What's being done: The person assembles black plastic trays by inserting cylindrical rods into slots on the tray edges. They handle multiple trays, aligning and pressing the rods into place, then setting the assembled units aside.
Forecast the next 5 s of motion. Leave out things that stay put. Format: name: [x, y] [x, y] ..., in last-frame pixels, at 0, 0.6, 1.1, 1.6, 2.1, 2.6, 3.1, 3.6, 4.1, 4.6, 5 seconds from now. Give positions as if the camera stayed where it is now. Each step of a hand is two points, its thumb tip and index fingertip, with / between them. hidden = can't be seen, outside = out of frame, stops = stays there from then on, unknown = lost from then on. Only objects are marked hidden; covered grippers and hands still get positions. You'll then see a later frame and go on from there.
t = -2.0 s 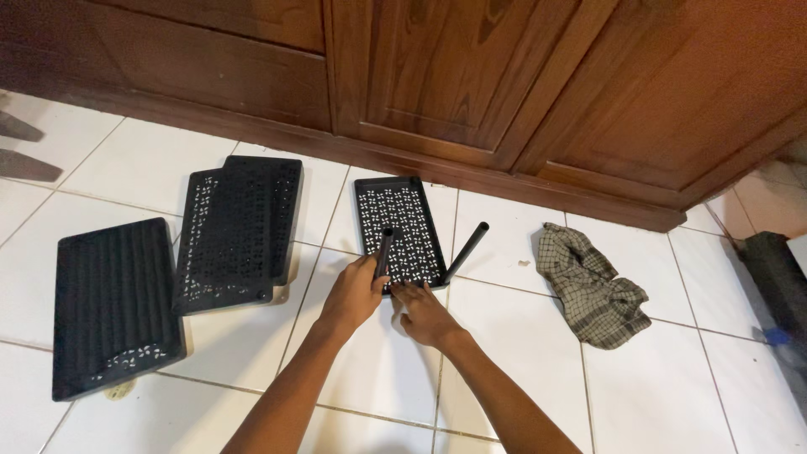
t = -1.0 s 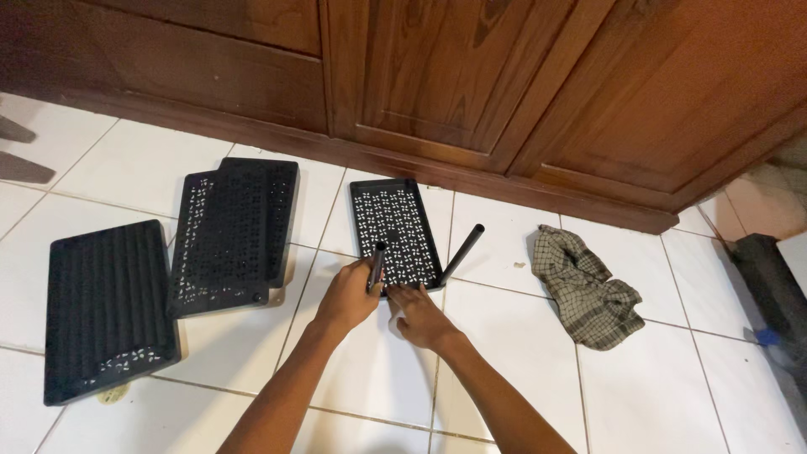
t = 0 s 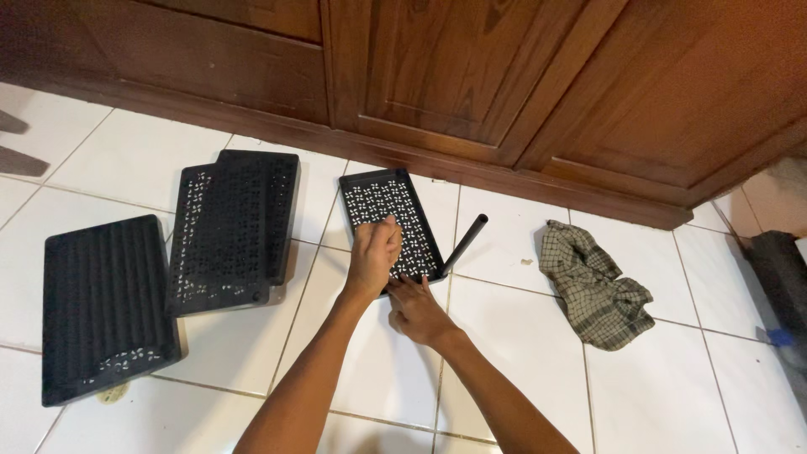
black perforated plastic tray: [393, 221] [391, 224] [378, 225] [386, 239] [380, 229] [372, 226] [371, 224] [363, 220] [374, 231] [370, 230] [376, 224]
black cylindrical rod: [377, 259] hidden hidden hidden [331, 238] hidden hidden hidden hidden hidden hidden
left hand: [390, 217]/[379, 252] [394, 230]/[379, 259] [356, 249]/[343, 250] [344, 239]/[339, 236] [358, 237]/[351, 238] [346, 200]/[330, 237] [342, 204]/[329, 242] [341, 204]/[333, 244] [376, 149]/[359, 164] [370, 140]/[359, 161] [373, 178]/[349, 176]
right hand: [398, 314]/[386, 283] [388, 287]/[387, 264] [384, 268]/[370, 252] [371, 305]/[367, 298] [378, 295]/[349, 279] [367, 293]/[344, 279] [370, 294]/[347, 281] [338, 268]/[334, 261] [329, 264]/[323, 257] [326, 263]/[323, 256] [328, 266]/[320, 246]

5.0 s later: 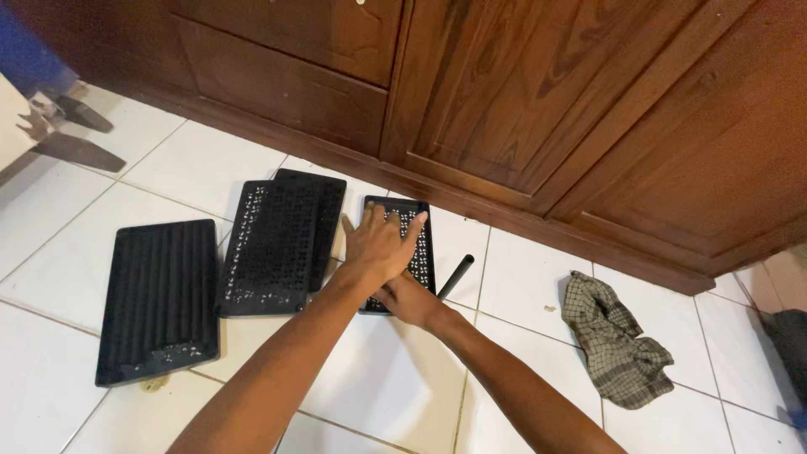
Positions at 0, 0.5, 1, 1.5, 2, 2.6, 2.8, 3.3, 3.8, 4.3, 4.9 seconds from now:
black perforated plastic tray: [417, 256] [410, 259] [421, 272] [419, 259] [394, 257] [410, 219] [410, 207] [450, 253] [425, 95] [458, 71] outside
black cylindrical rod: hidden hidden hidden hidden hidden [386, 238] [397, 227] [385, 204] [202, 147] outside outside
left hand: [425, 215]/[398, 210] [445, 151]/[422, 155] [455, 211]/[422, 179] [428, 227]/[394, 206] [370, 273]/[370, 264] [379, 222]/[366, 221] [373, 207]/[359, 212] [356, 228]/[344, 230] [399, 20]/[339, 23] outside outside
right hand: [369, 291]/[363, 271] [367, 289]/[365, 281] [372, 291]/[362, 274] [371, 294]/[358, 274] [390, 329]/[379, 308] [448, 244]/[472, 231] [449, 230]/[439, 232] [466, 206]/[466, 179] [452, 49]/outside outside outside

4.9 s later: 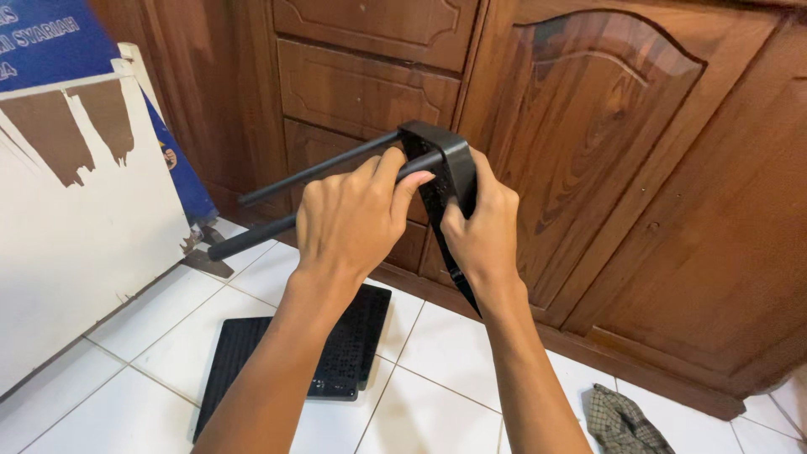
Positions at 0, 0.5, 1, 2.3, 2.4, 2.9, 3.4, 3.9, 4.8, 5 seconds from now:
black perforated plastic tray: [445, 202] [432, 195] [470, 200] [460, 197] [460, 197] [471, 171] [440, 190] [432, 222] stops
black cylindrical rod: [322, 211] [323, 223] [352, 222] [343, 218] [343, 219] [359, 213] [326, 214] [333, 236] [328, 247] [330, 248]
left hand: [426, 172]/[394, 169] [417, 179]/[393, 195] [455, 185]/[424, 208] [443, 171]/[412, 181] [443, 172]/[414, 187] [442, 158]/[421, 175] [408, 173]/[391, 165] [407, 206]/[395, 192] [392, 210]/[371, 213] [393, 207]/[378, 212]
right hand: [457, 195]/[455, 146] [448, 198]/[451, 147] [474, 209]/[475, 138] [477, 193]/[481, 143] [476, 195]/[481, 144] [482, 182]/[480, 126] [448, 200]/[452, 151] [441, 224]/[442, 186] [440, 233]/[435, 201] [437, 232]/[436, 202]

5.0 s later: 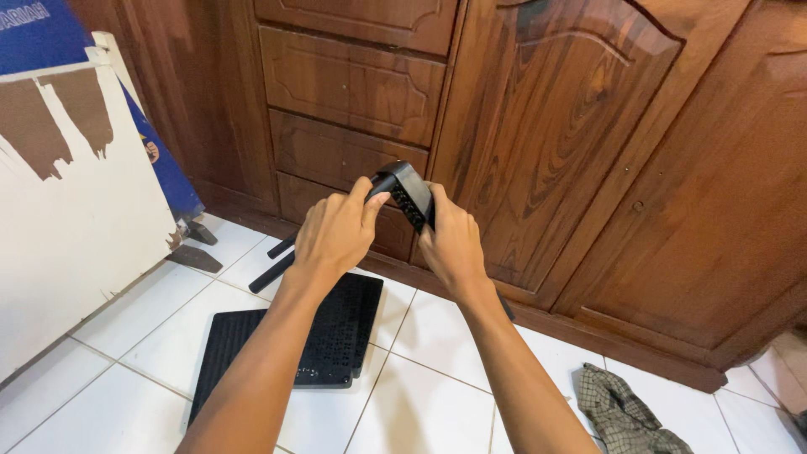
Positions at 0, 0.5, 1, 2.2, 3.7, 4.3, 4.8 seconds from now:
black perforated plastic tray: [415, 207] [417, 205] [413, 206] [416, 200] [417, 233] [413, 210] [412, 211]
black cylindrical rod: [320, 235] [316, 222] [319, 229] [315, 222] [323, 207] [317, 225] [316, 225]
left hand: [383, 193]/[367, 198] [385, 192]/[367, 188] [381, 195]/[359, 200] [386, 185]/[361, 189] [398, 184]/[378, 186] [388, 190]/[367, 193] [387, 187]/[372, 196]

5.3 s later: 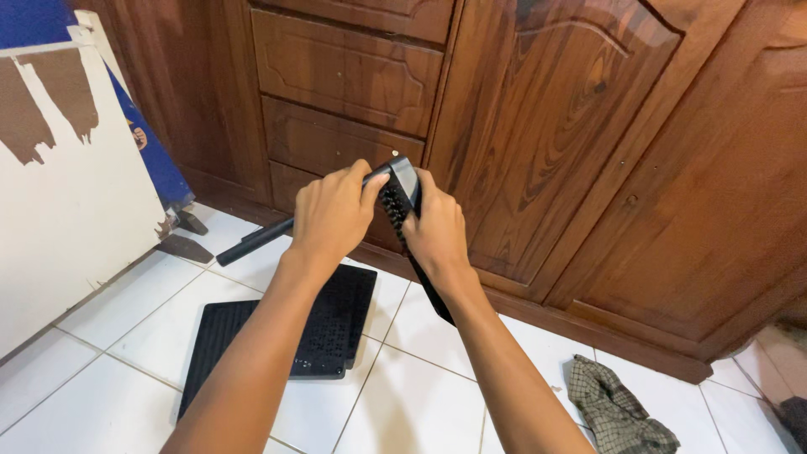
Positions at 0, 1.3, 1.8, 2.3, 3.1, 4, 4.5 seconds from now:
black perforated plastic tray: [401, 208] [411, 193] [412, 189] [410, 200] [411, 190] [404, 199] [405, 193]
black cylindrical rod: [303, 217] [320, 225] [317, 208] [310, 204] [316, 220] [304, 206] [305, 220]
left hand: [383, 176]/[363, 189] [376, 185]/[357, 205] [383, 175]/[359, 191] [388, 172]/[360, 178] [381, 172]/[360, 201] [391, 165]/[370, 168] [385, 167]/[370, 179]
right hand: [409, 205]/[411, 172] [417, 200]/[421, 169] [422, 197]/[424, 161] [415, 191]/[426, 162] [416, 195]/[419, 163] [415, 191]/[417, 157] [408, 194]/[412, 163]

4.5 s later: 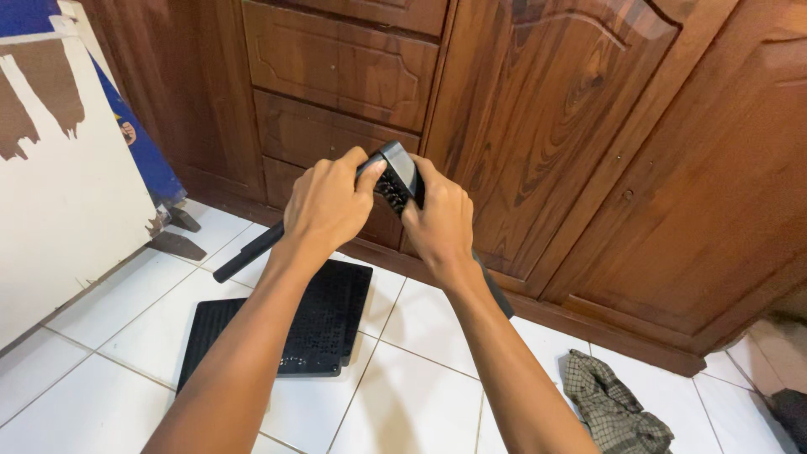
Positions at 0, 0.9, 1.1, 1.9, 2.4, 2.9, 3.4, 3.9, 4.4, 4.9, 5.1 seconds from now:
black perforated plastic tray: [400, 189] [410, 197] [424, 203] [419, 197] [417, 194] [382, 196] [355, 183] [360, 172] [361, 164] [365, 174] [367, 172]
black cylindrical rod: [298, 218] [308, 196] [329, 176] [322, 167] [307, 161] [280, 157] [243, 177] [240, 180] [251, 192] [250, 176] [248, 172]
left hand: [379, 163]/[363, 176] [390, 165]/[372, 159] [382, 164]/[359, 162] [353, 174]/[349, 154] [314, 176]/[310, 159] [305, 160]/[278, 159] [302, 156]/[269, 170] [333, 140]/[303, 142] [328, 146]/[305, 165] [337, 141]/[315, 136] [338, 136]/[316, 131]
right hand: [402, 191]/[407, 159] [428, 186]/[427, 146] [438, 179]/[443, 147] [435, 186]/[439, 155] [436, 181]/[438, 148] [397, 182]/[401, 146] [372, 182]/[371, 144] [376, 184]/[375, 143] [376, 188]/[372, 141] [381, 180]/[379, 137] [382, 180]/[378, 138]

